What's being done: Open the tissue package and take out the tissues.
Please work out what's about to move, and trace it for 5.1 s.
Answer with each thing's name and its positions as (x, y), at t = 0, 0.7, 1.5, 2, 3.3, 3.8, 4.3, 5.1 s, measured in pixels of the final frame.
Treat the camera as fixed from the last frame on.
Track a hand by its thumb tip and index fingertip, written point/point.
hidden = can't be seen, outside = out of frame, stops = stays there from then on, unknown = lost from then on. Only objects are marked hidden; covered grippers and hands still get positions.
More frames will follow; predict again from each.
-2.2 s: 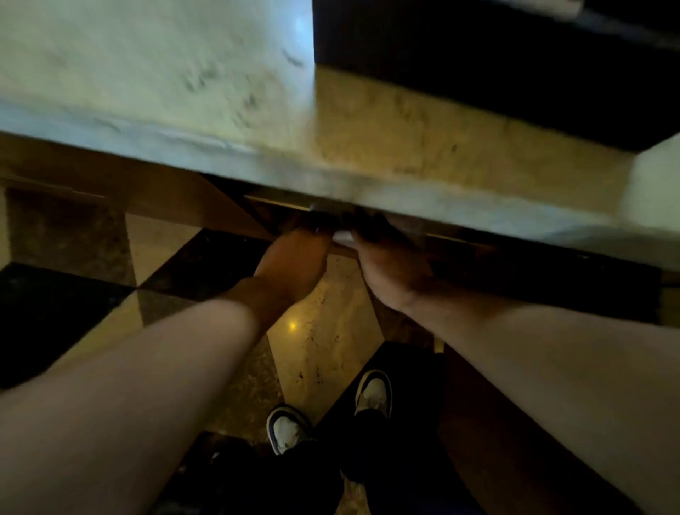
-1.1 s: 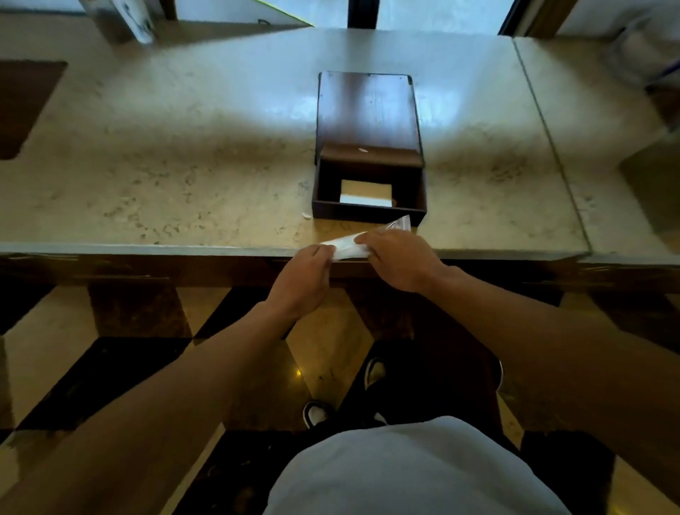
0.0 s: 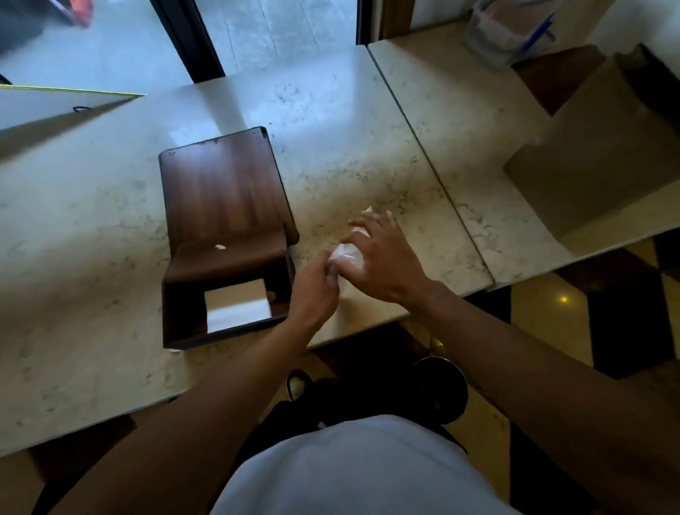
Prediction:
clear plastic zip bag: (347, 253) (339, 231) (316, 271) (318, 278) (330, 284) (329, 283) (331, 269) (332, 262)
stack of white tissues: (345, 255) (330, 246) (313, 283) (316, 290) (329, 295) (327, 290) (331, 271) (326, 261)
left hand: (332, 262)/(338, 251) (339, 269)/(333, 229) (312, 233)/(314, 239) (314, 237)/(317, 247) (322, 257)/(322, 281) (329, 255)/(332, 278) (320, 256)/(307, 273) (306, 250)/(286, 259)
right hand: (337, 258)/(347, 242) (337, 221)/(356, 206) (315, 242)/(317, 248) (316, 250)/(321, 254) (330, 264)/(331, 274) (329, 259)/(336, 272) (351, 251)/(365, 262) (365, 234)/(376, 238)

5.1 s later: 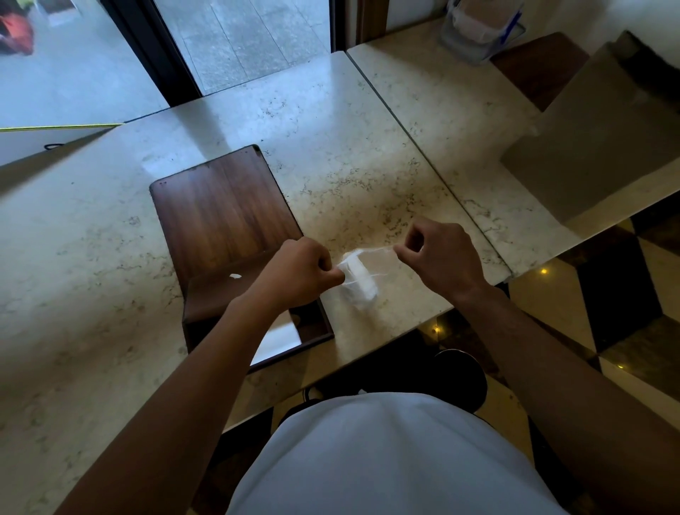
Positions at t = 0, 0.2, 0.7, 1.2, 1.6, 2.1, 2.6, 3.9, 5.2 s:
clear plastic zip bag: (368, 278) (367, 283) (365, 302) (365, 300) (365, 271) (341, 267) (335, 271) (315, 265) (309, 252)
stack of white tissues: (361, 278) (363, 289) (365, 306) (366, 304) (356, 272) (330, 267) (329, 269) (326, 273) (391, 279)
left hand: (339, 270)/(320, 282) (352, 262)/(349, 281) (363, 270)/(360, 291) (366, 268)/(364, 297) (356, 292)/(379, 340) (324, 263)/(332, 262) (323, 271)/(322, 268) (288, 247)/(292, 244) (312, 249)/(320, 246)
right hand: (395, 246)/(408, 249) (380, 252)/(386, 243) (365, 278)/(368, 284) (365, 284)/(382, 283) (363, 263)/(379, 270) (364, 269)/(360, 278) (353, 273)/(351, 281) (347, 283)/(342, 273) (408, 287)/(404, 274)

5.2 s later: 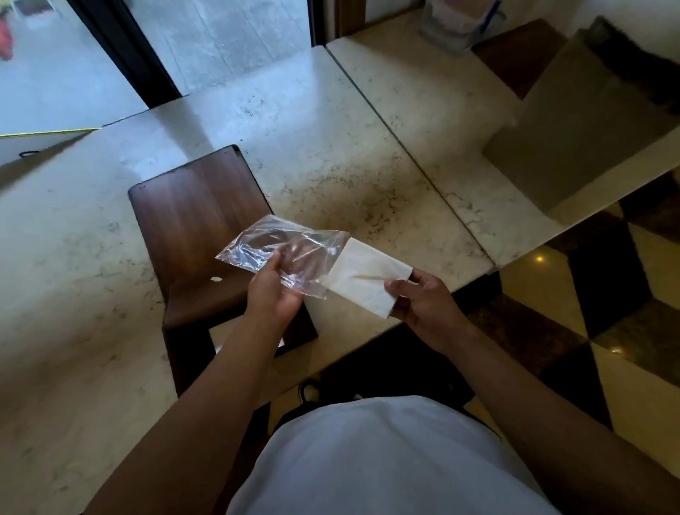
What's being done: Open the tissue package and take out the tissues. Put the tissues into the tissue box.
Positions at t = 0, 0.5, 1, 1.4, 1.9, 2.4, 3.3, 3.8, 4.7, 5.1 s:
clear plastic zip bag: (285, 253) (347, 260) (363, 250) (362, 260) stops
stack of white tissues: (368, 276) (435, 262) (443, 253) (401, 253) (324, 306) (181, 363) (203, 345) (202, 343) (199, 344) (173, 346)
left hand: (288, 250)/(297, 246) (356, 270)/(360, 271) (369, 263)/(368, 271) (334, 257)/(342, 262) (304, 301)/(302, 296) (205, 342)/(201, 336) (220, 340)/(215, 338) (217, 342)/(212, 344) (220, 342)/(215, 356) (181, 309)/(183, 308)
right hand: (384, 284)/(380, 271) (438, 283)/(436, 271) (442, 281)/(439, 270) (404, 274)/(400, 263) (344, 302)/(336, 290) (251, 320)/(254, 312) (261, 320)/(269, 320) (260, 321)/(270, 319) (264, 327)/(273, 325) (245, 282)/(245, 283)

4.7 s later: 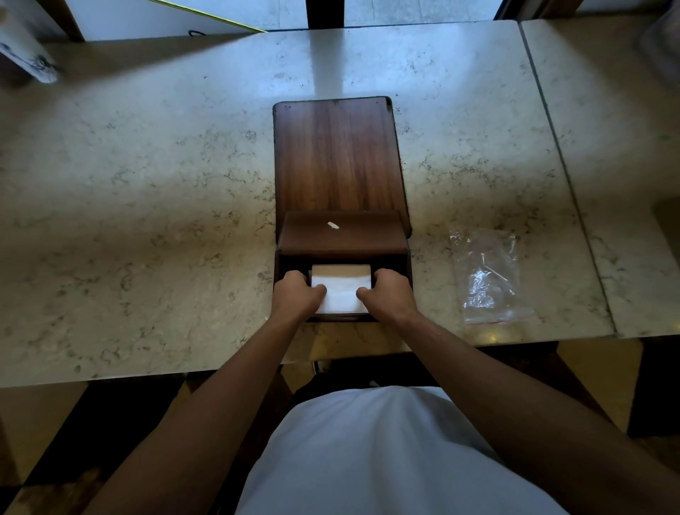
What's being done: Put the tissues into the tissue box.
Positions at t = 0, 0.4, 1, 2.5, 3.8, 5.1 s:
dark brown tissue box with tan slotted top: (342, 278) (342, 278) (342, 279) (341, 265) (340, 268) (346, 238)
left hand: (319, 286)/(308, 296) (307, 242)/(307, 242) (292, 221)/(292, 220) (246, 221)/(258, 228) (272, 279)/(269, 273) (266, 209)/(269, 224)
right hand: (366, 291)/(377, 294) (376, 244)/(372, 244) (407, 227)/(405, 225) (415, 210)/(408, 220) (409, 258)/(418, 271) (412, 197)/(414, 206)

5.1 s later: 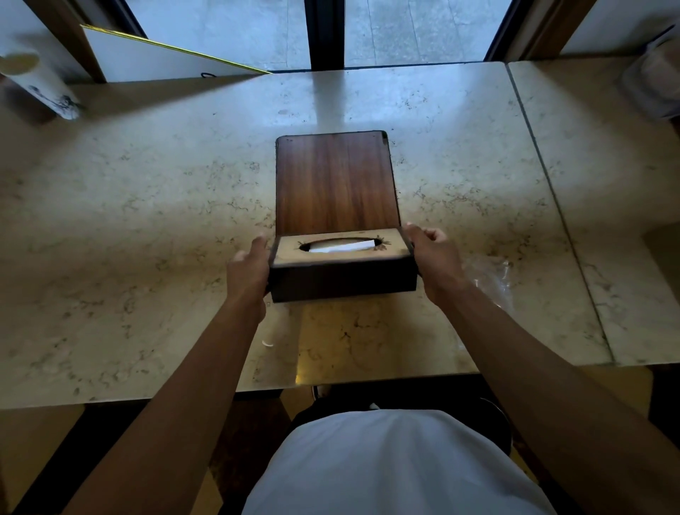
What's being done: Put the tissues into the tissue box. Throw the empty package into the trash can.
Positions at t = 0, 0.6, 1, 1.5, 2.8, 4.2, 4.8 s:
clear plastic zip bag: (489, 287) (489, 287) (489, 287) (489, 287) (506, 300) (549, 386) (637, 498)
dark brown tissue box with tan slotted top: (341, 264) (341, 282) (339, 286) (340, 285) (333, 275) stops
left hand: (265, 236)/(268, 251) (279, 288)/(273, 273) (277, 292)/(271, 276) (276, 274)/(260, 252) (465, 305)/(445, 288) (508, 344)/(512, 349) (585, 457)/(593, 420)
right hand: (404, 225)/(407, 234) (398, 278)/(407, 261) (397, 283)/(405, 267) (397, 270)/(410, 253) (513, 321)/(516, 320) (563, 400)/(558, 393) (609, 499)/(636, 491)

